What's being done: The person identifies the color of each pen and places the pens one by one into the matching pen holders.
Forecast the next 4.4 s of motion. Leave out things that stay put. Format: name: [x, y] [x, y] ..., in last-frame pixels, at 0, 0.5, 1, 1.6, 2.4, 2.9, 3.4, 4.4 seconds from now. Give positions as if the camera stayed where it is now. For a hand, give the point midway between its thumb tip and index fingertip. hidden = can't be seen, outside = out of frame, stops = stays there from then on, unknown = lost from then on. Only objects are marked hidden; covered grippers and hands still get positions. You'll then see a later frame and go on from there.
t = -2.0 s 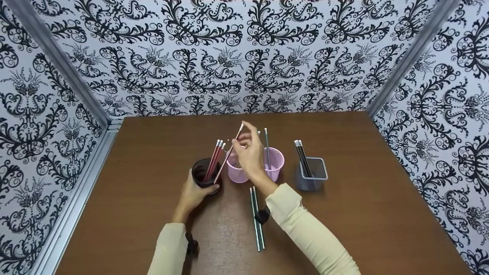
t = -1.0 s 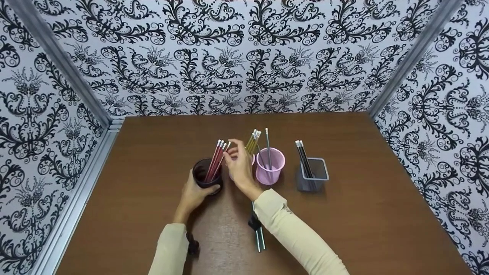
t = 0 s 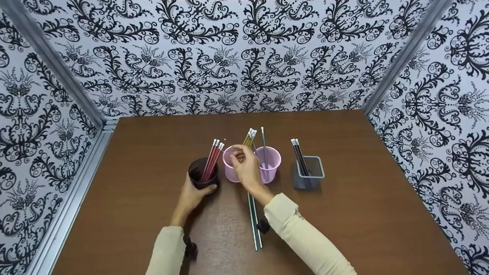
green pencil: [252, 219] [252, 219] [252, 219] [252, 219] [248, 220] [249, 210] [249, 172] [256, 147]
left hand: [206, 179] [201, 192] [229, 206] [248, 203] [245, 206] [250, 190] [250, 156] [253, 134]
right hand: [234, 154] [258, 156] [268, 159] [269, 161] [267, 167] stops

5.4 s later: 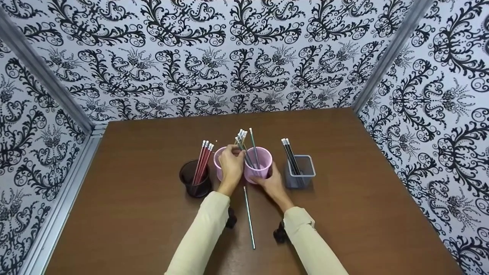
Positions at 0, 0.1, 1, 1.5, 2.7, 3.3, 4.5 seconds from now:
green pencil: [249, 218] [249, 218] [249, 218] [249, 217] [242, 194] [240, 162] [241, 149]
left hand: [244, 152] [244, 152] [247, 190] [249, 203] [245, 182] [236, 147] [238, 144]

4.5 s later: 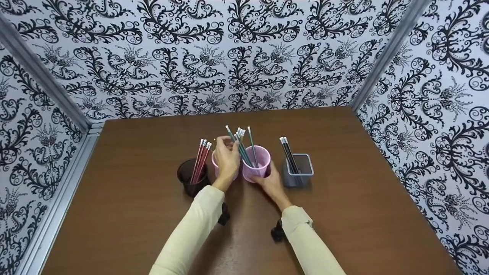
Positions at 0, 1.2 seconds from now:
left hand: [236, 142] [242, 151]

